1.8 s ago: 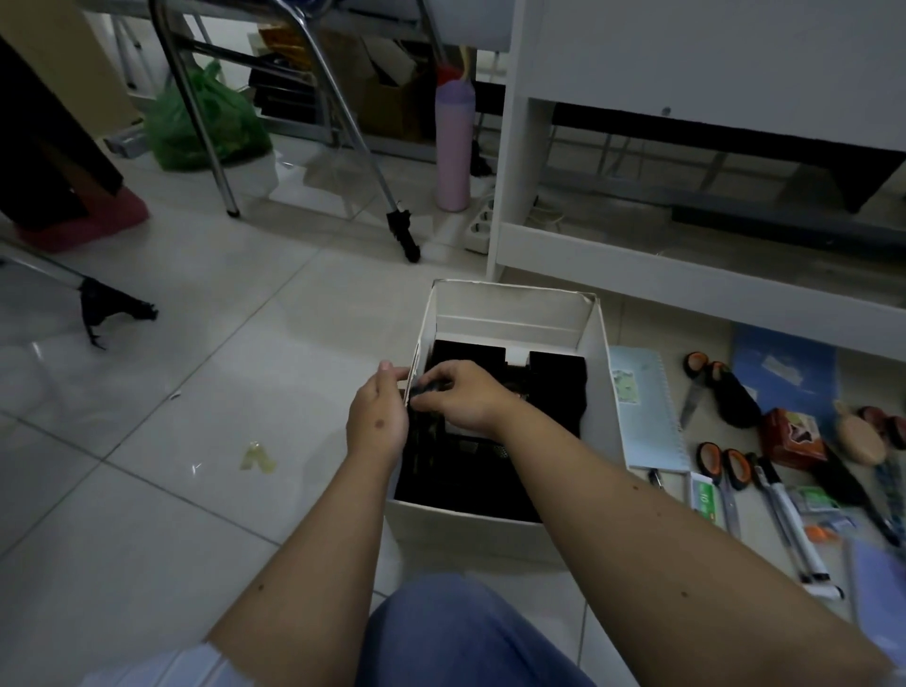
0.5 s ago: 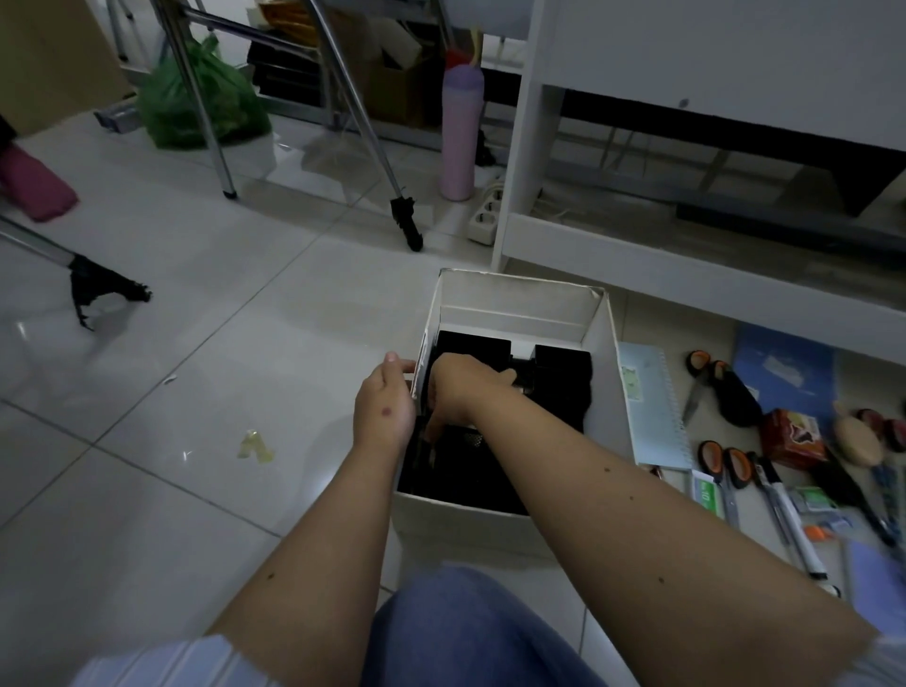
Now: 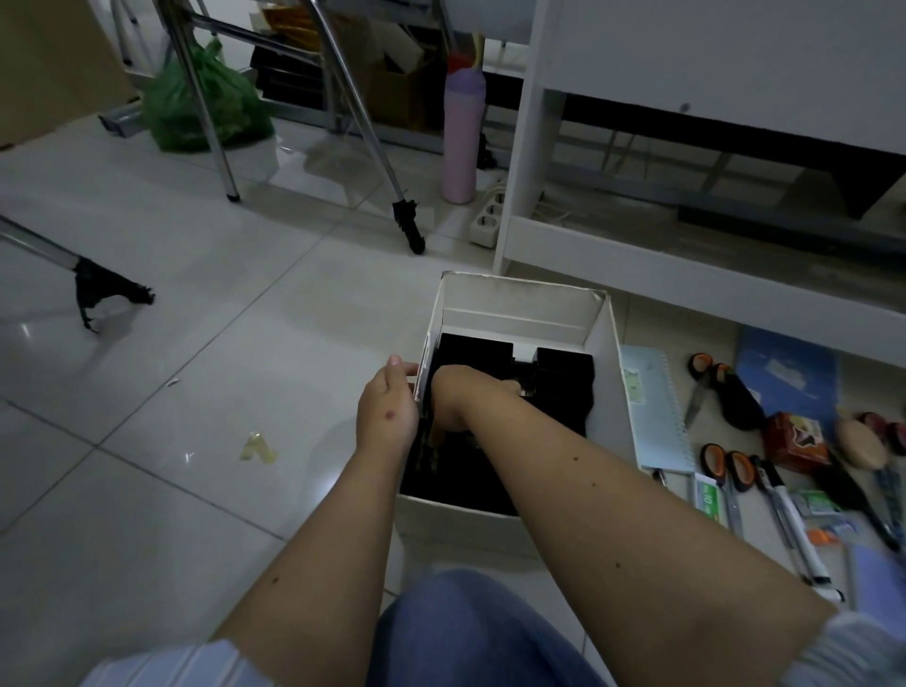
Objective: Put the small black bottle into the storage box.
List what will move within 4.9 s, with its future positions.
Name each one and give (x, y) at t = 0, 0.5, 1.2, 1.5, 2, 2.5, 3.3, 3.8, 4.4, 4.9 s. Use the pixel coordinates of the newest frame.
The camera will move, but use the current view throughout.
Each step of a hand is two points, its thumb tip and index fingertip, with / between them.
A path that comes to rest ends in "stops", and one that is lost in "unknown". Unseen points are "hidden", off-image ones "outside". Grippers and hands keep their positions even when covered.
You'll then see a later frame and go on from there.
small black bottle: (739, 404) (739, 404) (739, 404) (739, 404) (739, 404) (739, 404) (741, 394) (774, 397) (791, 379) (713, 365)
small black bottle: (841, 486) (841, 486) (841, 486) (841, 486) (841, 486) (836, 473) (830, 454) (841, 416) (837, 397) (738, 353)
left hand: (388, 353)/(420, 365) (388, 353)/(417, 364) (390, 356)/(417, 369) (414, 350)/(422, 376) (603, 354)/(601, 330) (790, 421)/(785, 402) (759, 405)/(720, 390) (773, 406)/(776, 417) (810, 389)/(782, 381) (693, 326)/(684, 328)
right hand: (422, 437)/(441, 397) (427, 433)/(438, 402) (422, 445)/(451, 404) (447, 381)/(441, 386) (625, 382)/(615, 374) (803, 440)/(788, 433) (809, 457)/(831, 449) (818, 416)/(831, 406) (801, 415)/(817, 379) (729, 385)/(723, 327)

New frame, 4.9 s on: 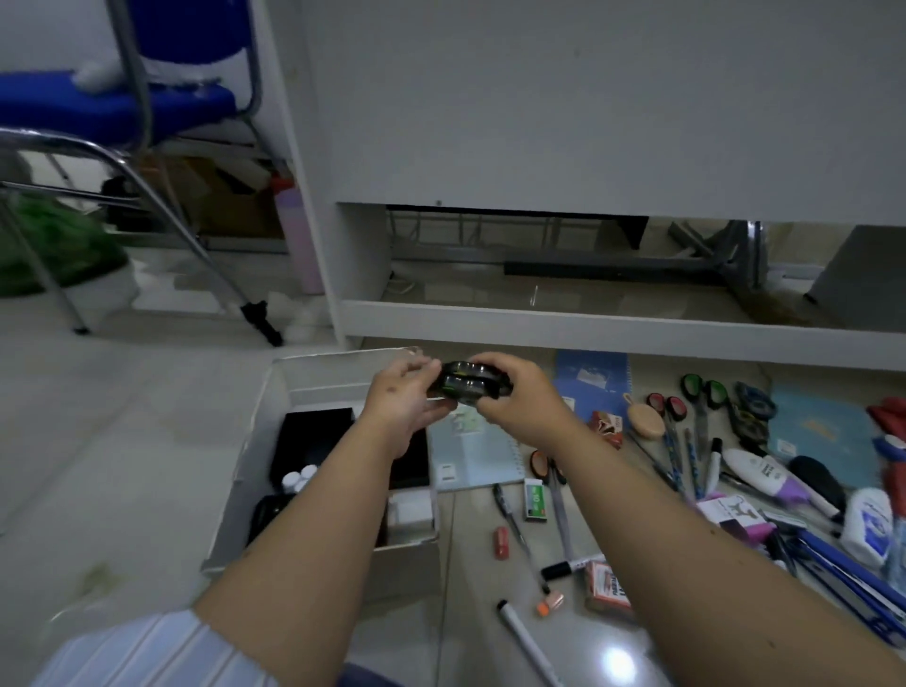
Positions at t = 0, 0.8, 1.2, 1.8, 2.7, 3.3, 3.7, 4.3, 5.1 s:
small black bottle: (464, 387) (372, 444) (381, 452) (362, 482) (359, 498) (363, 506) (362, 509) (359, 494) (367, 503)
small black bottle: (471, 374) (376, 429) (386, 442) (372, 478) (371, 500) (373, 509) (373, 511) (368, 492) (377, 502)
left hand: (439, 361)/(439, 364) (351, 436)/(347, 441) (344, 455)/(340, 448) (327, 458)/(343, 450) (323, 461)/(341, 452) (324, 461)/(341, 454) (322, 461)/(341, 454) (323, 464)/(343, 459) (331, 459)/(341, 447)
right hand: (475, 399)/(463, 357) (378, 408)/(383, 398) (367, 425)/(382, 415) (345, 465)/(365, 443) (364, 487)/(358, 469) (354, 484)/(362, 482) (357, 497)/(363, 482) (365, 516)/(358, 493) (371, 516)/(375, 486)

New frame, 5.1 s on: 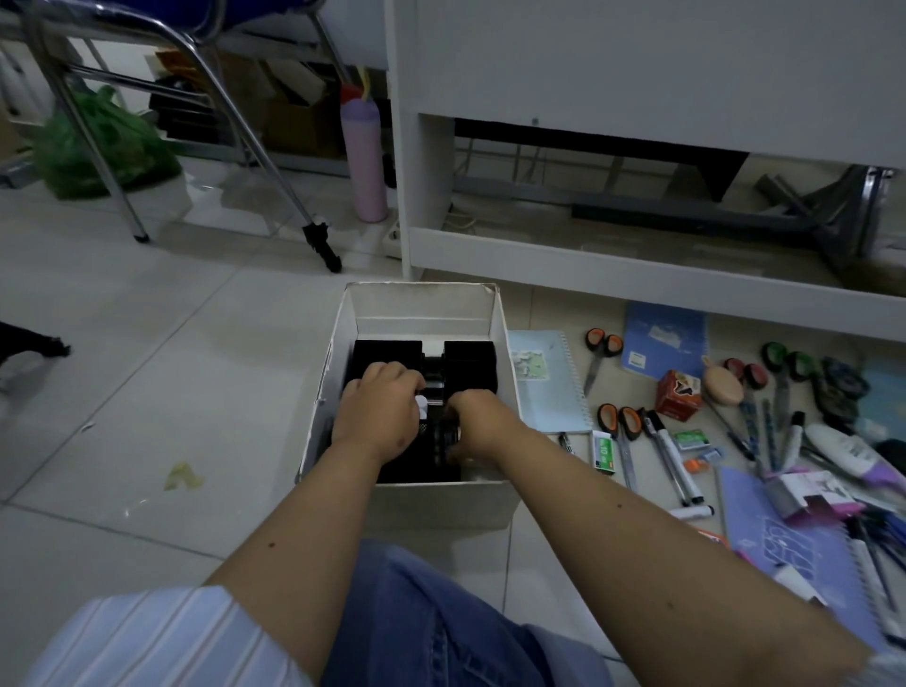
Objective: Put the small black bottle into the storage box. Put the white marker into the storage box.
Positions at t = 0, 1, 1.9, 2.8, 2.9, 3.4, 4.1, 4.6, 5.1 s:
white marker with black cap: (603, 602) (603, 602) (594, 543) (631, 495) (625, 490) (626, 487) (717, 425) (829, 516) (822, 535)
white marker with black cap: (691, 511) (645, 526) (647, 489) (665, 476) (653, 474) (653, 463) hidden hidden hidden
white marker with black cap: (674, 458) (674, 458) (674, 458) (674, 458) (669, 426) (666, 427) (773, 422) (860, 489) (858, 508)
left hand: (411, 390)/(419, 379) (634, 548)/(571, 485) (600, 481)/(611, 492) (632, 437)/(641, 444) (627, 434)/(637, 440) (628, 436)/(632, 438) (759, 424)/(751, 415) (884, 483)/(865, 464) (860, 508)/(881, 504)
right hand: (447, 449)/(448, 421) (655, 514)/(639, 494) (648, 489)/(622, 474) (680, 456)/(678, 453) (676, 457)/(675, 452) (677, 457)/(679, 465) (785, 397)/(788, 396) outside/(903, 486) (875, 566)/(863, 560)

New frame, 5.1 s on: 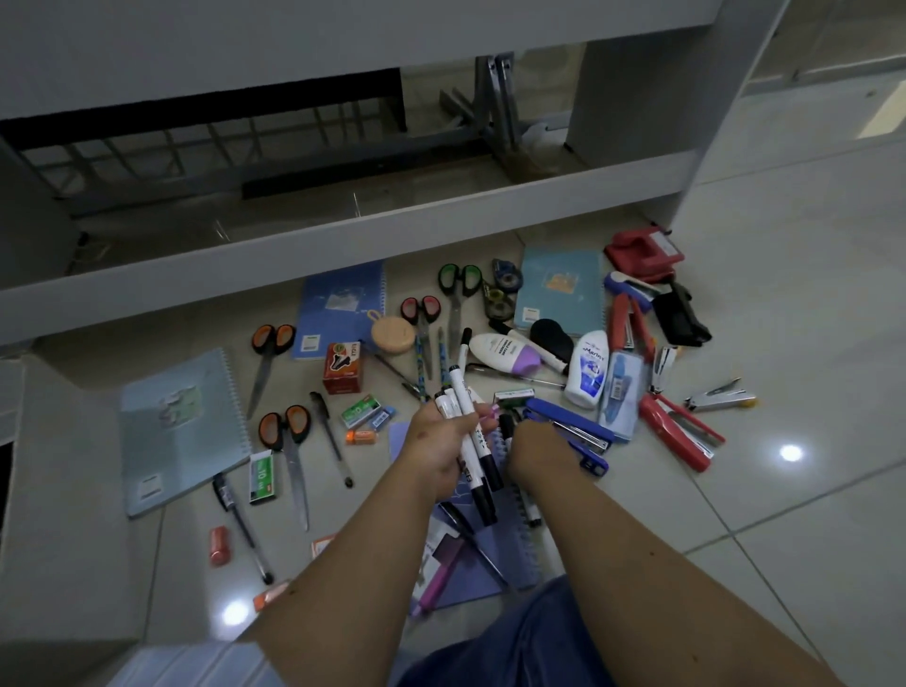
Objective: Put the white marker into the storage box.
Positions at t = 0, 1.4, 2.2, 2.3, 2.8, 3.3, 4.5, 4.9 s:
white marker with black cap: (469, 456) (404, 421) (398, 402) (399, 397) (446, 366) (470, 385) (454, 345) (462, 420)
white marker with black cap: (521, 482) (403, 376) (396, 366) (396, 361) hidden hidden hidden hidden
white marker with black cap: (463, 351) (463, 351) (443, 349) (434, 354) (462, 338) (480, 354) hidden hidden
white marker with black cap: (535, 348) (535, 348) (535, 348) (535, 348) (535, 348) (535, 348) (486, 327) (490, 407)
left hand: (477, 420)/(486, 410) (406, 366)/(404, 356) (400, 351)/(399, 341) (399, 347)/(398, 338) (455, 312)/(459, 306) (488, 333)/(480, 328) (480, 329)/(468, 306) (483, 369)/(468, 331)
right hand: (522, 457)/(519, 454) (405, 390)/(423, 412) (411, 374)/(427, 355) (406, 378)/(419, 342) (456, 303)/(456, 323) (548, 364)/(548, 357) (483, 316)/(474, 288) (483, 399)/(472, 326)

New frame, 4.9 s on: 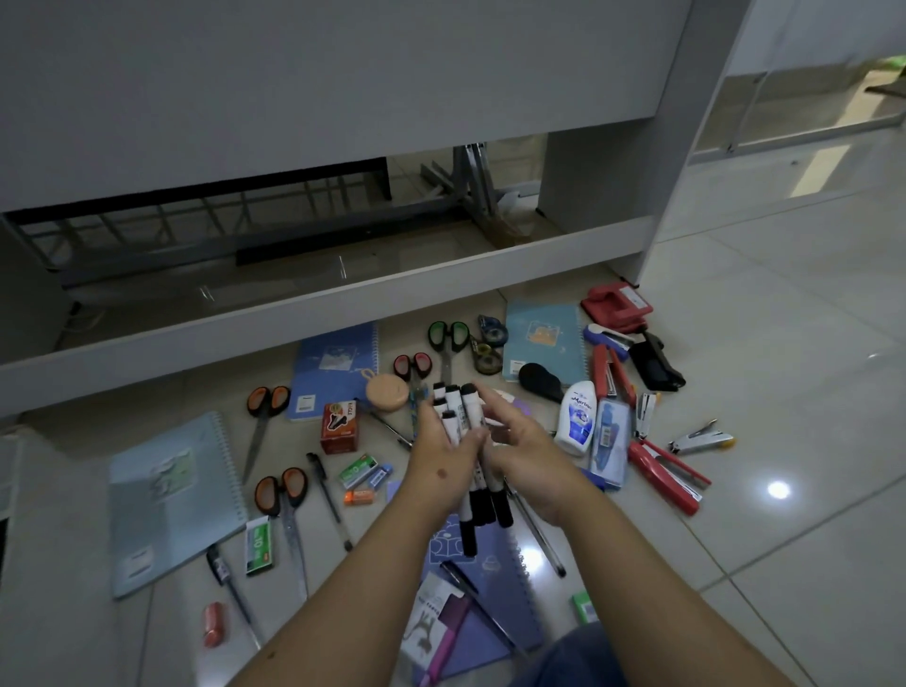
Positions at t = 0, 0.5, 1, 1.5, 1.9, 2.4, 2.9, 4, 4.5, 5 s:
white marker with black cap: (462, 475) (464, 440) (464, 475) (453, 487) (439, 470) (451, 505) (471, 535) (415, 482) (407, 482) (163, 484)
left hand: (479, 424)/(463, 389) (487, 437)/(482, 406) (495, 471)/(485, 442) (485, 481)/(470, 466) (465, 441)/(451, 446) (414, 487)/(409, 419) (442, 539)/(471, 464) (431, 509)/(425, 464) (417, 512)/(411, 466) (181, 521)/(185, 474)
right hand: (481, 453)/(467, 384) (469, 449)/(454, 450) (461, 484)/(453, 481) (454, 517)/(437, 505) (441, 503)/(430, 481) (433, 515)/(425, 502) (428, 513)/(422, 556) (424, 507)/(409, 473) (406, 498)/(403, 480) (119, 524)/(141, 489)

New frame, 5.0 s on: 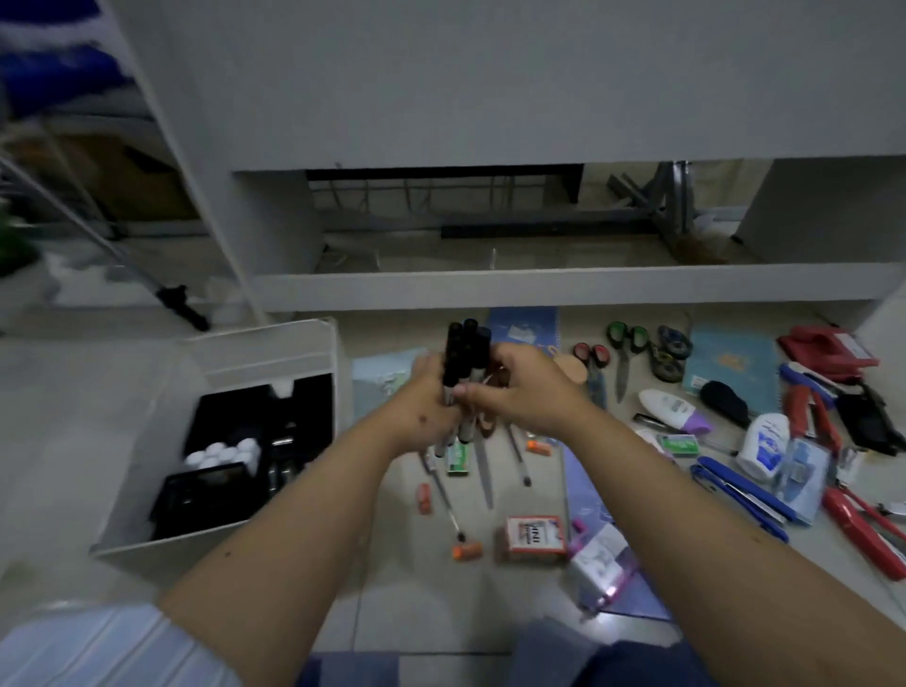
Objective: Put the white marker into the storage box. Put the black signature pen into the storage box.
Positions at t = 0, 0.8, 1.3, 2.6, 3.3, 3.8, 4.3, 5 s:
white marker with black cap: (462, 375) (185, 445) (181, 457) (183, 493) (183, 493) (183, 493) hidden hidden
black signature pen: (444, 499) (444, 499) (444, 499) (444, 499) (439, 463) (467, 457) (516, 423) (527, 404)
black signature pen: (518, 456) (518, 456) (518, 456) (518, 456) (518, 456) (513, 429) (521, 415) (534, 397)
left hand: (476, 402)/(465, 375) (198, 471)/(201, 434) (194, 504)/(186, 432) (427, 465)/(426, 449) (450, 446)/(455, 460) (483, 442)/(479, 429) (525, 409)/(525, 400) (536, 402)/(544, 385)
right hand: (453, 388)/(460, 371) (171, 452)/(176, 447) (190, 483)/(194, 483) (457, 476)/(445, 466) (457, 491)/(448, 482) (529, 466)/(527, 463) (541, 419)/(540, 426) (589, 413)/(600, 408)

